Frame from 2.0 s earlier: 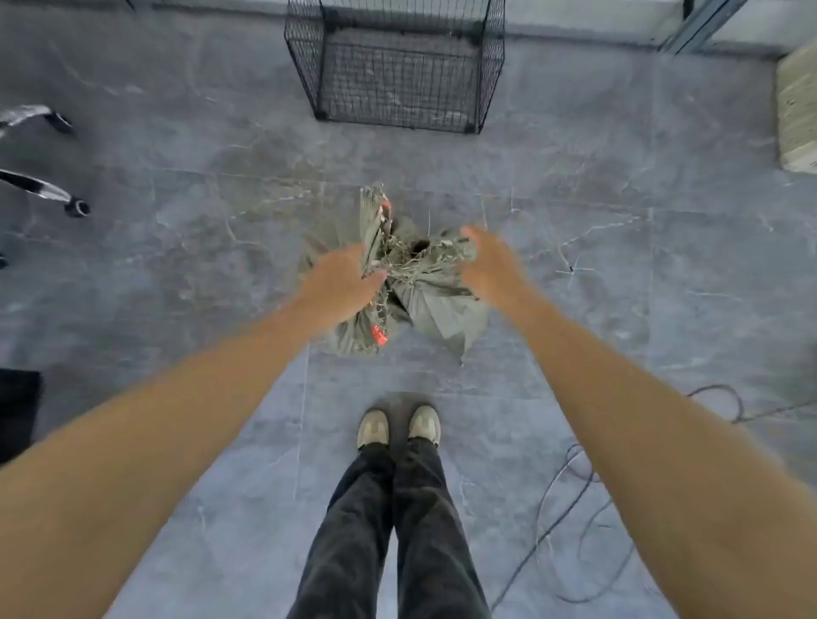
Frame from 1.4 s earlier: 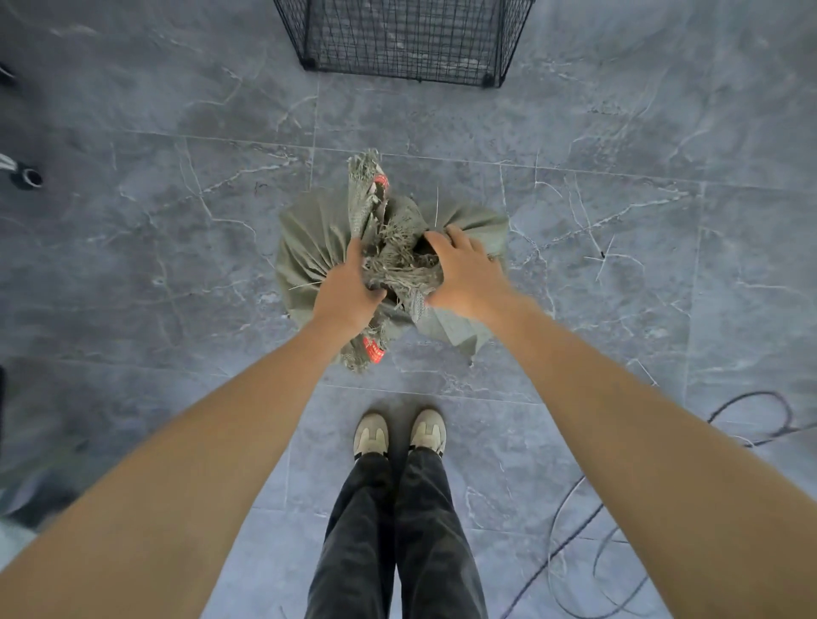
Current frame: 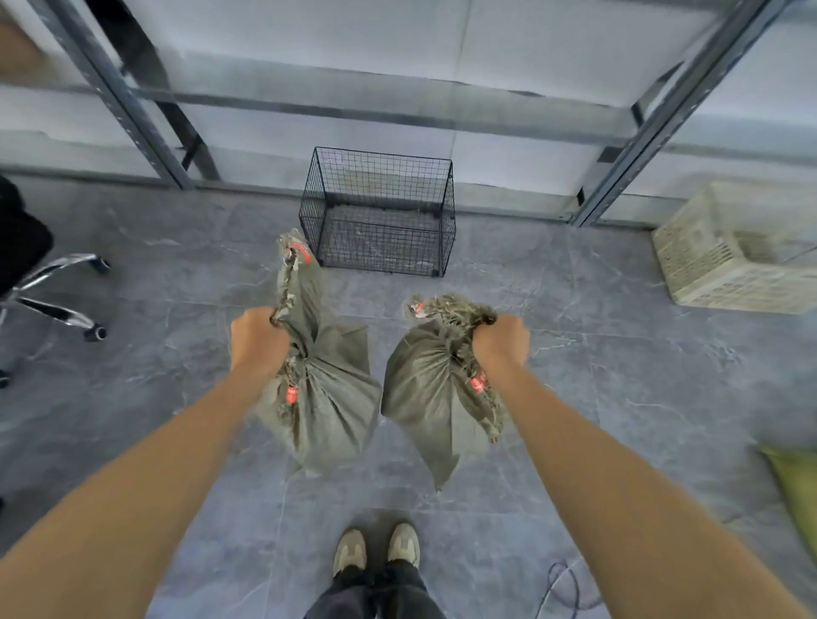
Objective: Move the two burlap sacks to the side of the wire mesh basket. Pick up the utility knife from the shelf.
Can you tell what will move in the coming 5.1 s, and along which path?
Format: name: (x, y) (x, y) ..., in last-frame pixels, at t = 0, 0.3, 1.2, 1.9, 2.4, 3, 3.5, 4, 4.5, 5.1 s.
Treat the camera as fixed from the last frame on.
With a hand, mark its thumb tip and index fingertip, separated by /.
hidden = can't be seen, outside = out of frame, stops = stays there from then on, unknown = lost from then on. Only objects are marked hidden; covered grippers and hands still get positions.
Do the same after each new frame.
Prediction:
gray-green woven sack: (322, 383) (319, 343) (312, 209) (344, 210) (363, 216) (371, 207) (365, 185) stops
gray-green woven sack: (437, 383) (440, 349) (414, 239) (428, 211) (433, 223) (441, 217) (453, 229) stops
left hand: (266, 332)/(278, 341) (251, 294)/(268, 299) (272, 202)/(282, 204) (307, 186)/(303, 189) (356, 207)/(364, 208) (385, 189)/(386, 192) (382, 120)/(385, 120) (389, 17)/(390, 31) outside outside
right hand: (492, 332)/(482, 338) (504, 302)/(496, 307) (464, 225)/(461, 230) (453, 196)/(457, 203) (429, 208)/(430, 214) (432, 199)/(436, 195) (441, 129)/(443, 126) (462, 21)/(463, 22) outside outside

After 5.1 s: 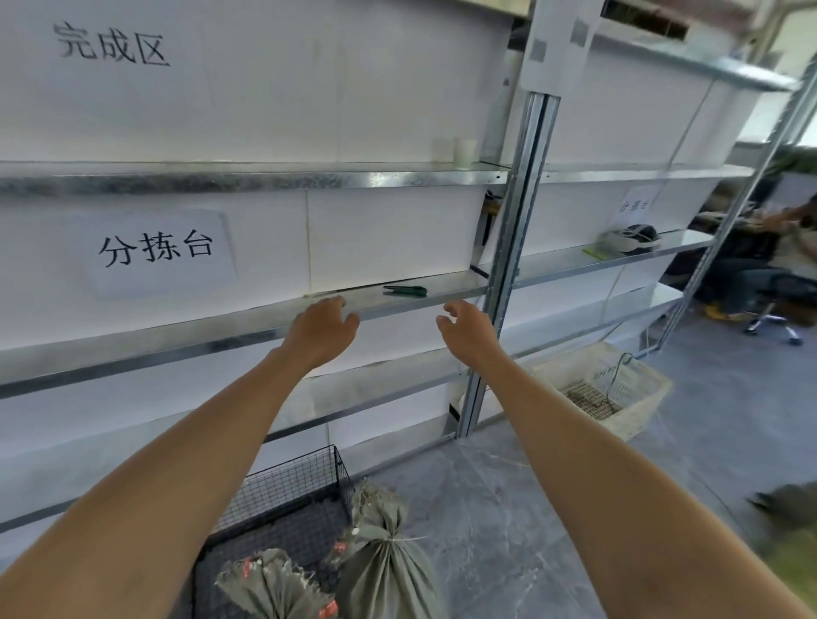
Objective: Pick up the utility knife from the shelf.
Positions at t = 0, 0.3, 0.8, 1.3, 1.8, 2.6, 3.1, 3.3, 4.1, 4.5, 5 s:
green utility knife: (406, 291) (406, 291) (406, 291) (406, 291) (406, 291) (406, 291) (402, 288) (400, 291) (404, 267) (403, 263) (401, 258)
left hand: (354, 310)/(343, 299) (378, 305)/(366, 300) (409, 277)/(398, 293) (443, 259)/(429, 270) (437, 262)/(423, 272) (383, 264)/(375, 276) (378, 274)/(368, 282) (380, 277)/(370, 285) (387, 264)/(376, 272) (386, 259)/(373, 266) (383, 261)/(371, 267)
right hand: (443, 313)/(446, 301) (458, 310)/(462, 300) (487, 289)/(487, 279) (513, 262)/(506, 256) (501, 259)/(495, 257) (429, 263)/(426, 268) (414, 285)/(415, 284) (413, 288)/(412, 285) (414, 267)/(410, 265) (412, 260)/(409, 263) (408, 250)/(409, 258)

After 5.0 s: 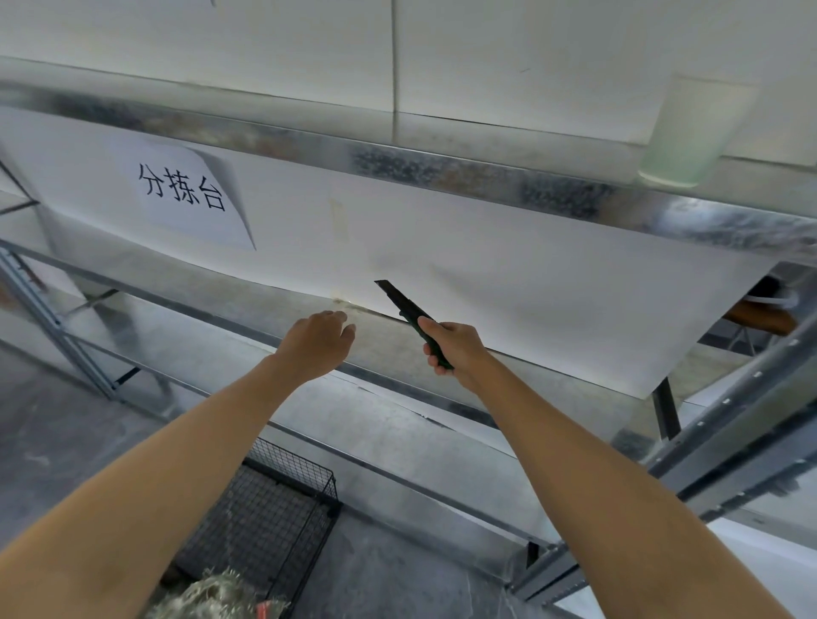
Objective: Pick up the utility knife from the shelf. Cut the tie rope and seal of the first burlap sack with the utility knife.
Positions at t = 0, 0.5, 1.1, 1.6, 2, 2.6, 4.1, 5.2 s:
gray-green woven sack: (217, 599) (217, 599) (217, 599) (217, 599) (217, 599) (217, 599) (217, 599) outside
green utility knife: (420, 325) (418, 362) (338, 408) (90, 524) outside outside outside outside
left hand: (349, 321)/(342, 319) (340, 342)/(337, 344) (228, 395)/(229, 384) outside outside outside outside outside
right hand: (420, 320)/(420, 335) (414, 364)/(407, 368) (320, 418)/(328, 409) (43, 560)/(66, 565) outside outside outside outside

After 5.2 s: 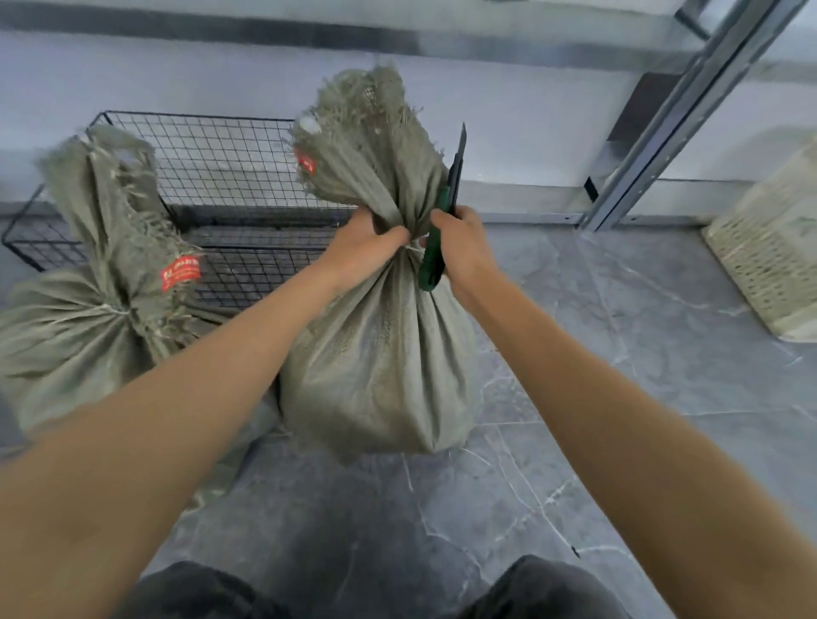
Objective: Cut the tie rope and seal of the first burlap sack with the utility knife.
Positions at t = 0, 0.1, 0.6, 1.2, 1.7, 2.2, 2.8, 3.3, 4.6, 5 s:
gray-green woven sack: (380, 325) (381, 328) (382, 334) (382, 350) (382, 355) (380, 358) (379, 359) (371, 360) (402, 369) (398, 361)
green utility knife: (442, 217) (437, 213) (440, 217) (448, 282) (450, 357) (445, 330) (438, 339) (421, 369) (396, 352) (398, 351)
left hand: (412, 229)/(404, 213) (429, 237)/(421, 217) (426, 244)/(419, 243) (393, 256)/(394, 242) (381, 256)/(377, 239) (375, 257)/(372, 244) (379, 259)/(374, 249) (377, 263)/(379, 255) (396, 241)/(392, 242) (374, 244)/(368, 252)
right hand: (435, 213)/(431, 216) (429, 211)/(430, 212) (429, 211)/(426, 214) (432, 282)/(432, 283) (422, 320)/(426, 345) (431, 321)/(448, 349) (421, 329)/(439, 353) (401, 322)/(403, 368) (374, 311)/(379, 346) (380, 308)/(383, 344)

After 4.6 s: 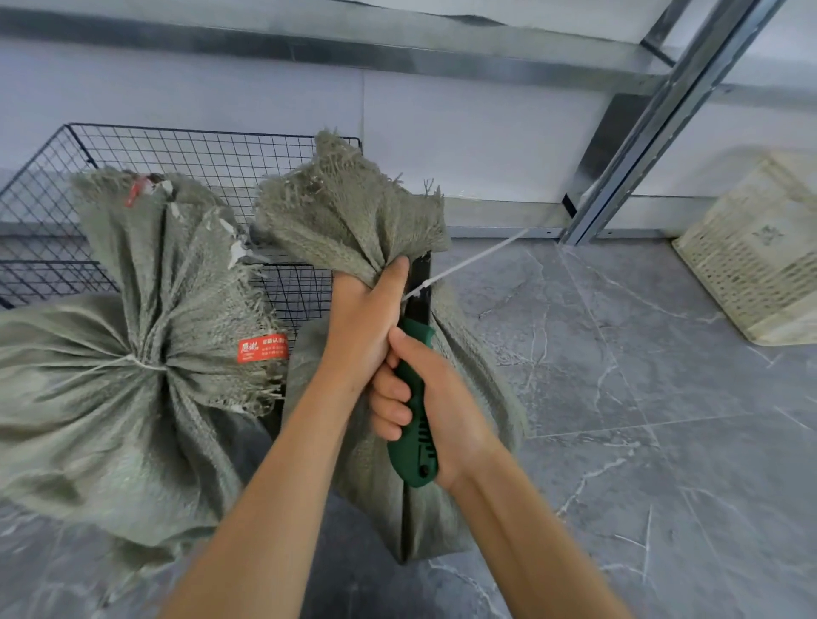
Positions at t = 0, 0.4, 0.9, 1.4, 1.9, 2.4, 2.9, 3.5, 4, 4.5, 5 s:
gray-green woven sack: (402, 389) (399, 381) (388, 380) (392, 368) (393, 392) (399, 398) (399, 400) (367, 377) (359, 383) (393, 367) (456, 365)
green utility knife: (414, 370) (416, 368) (401, 371) (411, 360) (406, 368) (394, 370) (391, 371) (427, 334) (449, 316) (579, 298) (651, 354)
white zip tie: (440, 276) (440, 276) (440, 276) (440, 276) (440, 276) (440, 276) (440, 276) (440, 276) (437, 293) (552, 269) (626, 322)
left hand: (404, 250)/(397, 253) (379, 254)/(375, 262) (365, 258)/(361, 271) (388, 254)/(380, 235) (397, 247)/(408, 267) (358, 244)/(363, 242) (347, 254)/(350, 239) (307, 253)/(289, 232) (331, 255)/(309, 234) (360, 249)/(338, 228) (478, 257)/(459, 240)
right hand: (388, 325)/(394, 363) (395, 321)/(398, 361) (381, 325)/(386, 369) (377, 312)/(389, 357) (368, 321)/(384, 358) (365, 314)/(374, 354) (368, 314)/(375, 356) (384, 302)/(392, 343) (401, 301)/(398, 329) (534, 267)/(540, 283) (615, 320)/(620, 327)

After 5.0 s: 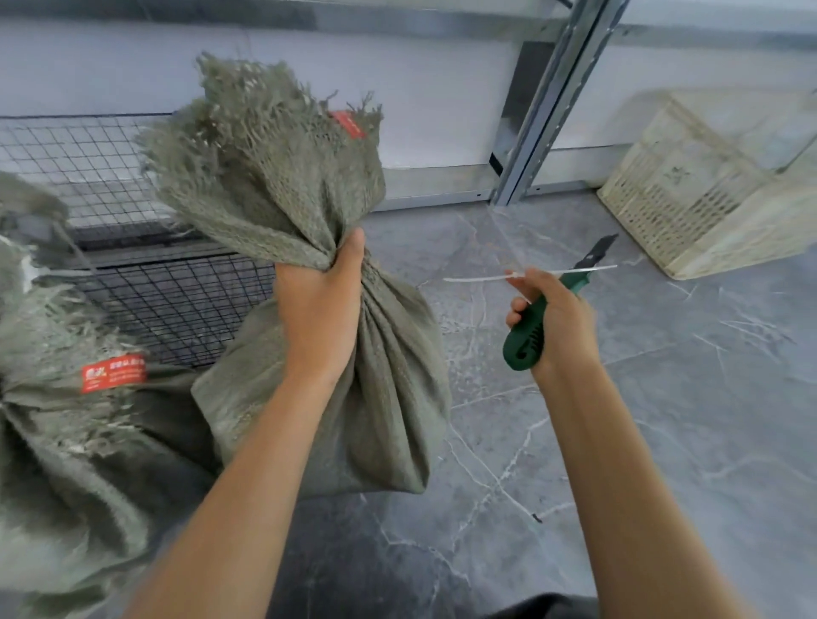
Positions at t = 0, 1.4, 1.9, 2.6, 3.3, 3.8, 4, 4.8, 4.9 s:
gray-green woven sack: (351, 345) (395, 322) (372, 315) (336, 276) (307, 309) (319, 315) (325, 317) (331, 302) (334, 301)
green utility knife: (554, 304) (547, 361) (465, 231) (459, 211) (355, 162) (378, 183) (396, 198) (438, 212) (435, 213)
left hand: (357, 224)/(335, 207) (488, 235)/(469, 262) (418, 193)/(421, 176) (186, 73)/(234, 99) (236, 132)/(223, 152) (275, 147)/(328, 188) (300, 157)/(321, 216) (308, 231)/(333, 209) (299, 219)/(331, 215)
right hand: (518, 274)/(523, 281) (520, 344)/(514, 351) (415, 225)/(406, 209) (434, 184)/(447, 188) (287, 146)/(283, 134) (302, 144)/(316, 175) (326, 182)/(333, 188) (384, 201)/(386, 198) (382, 204)/(381, 200)

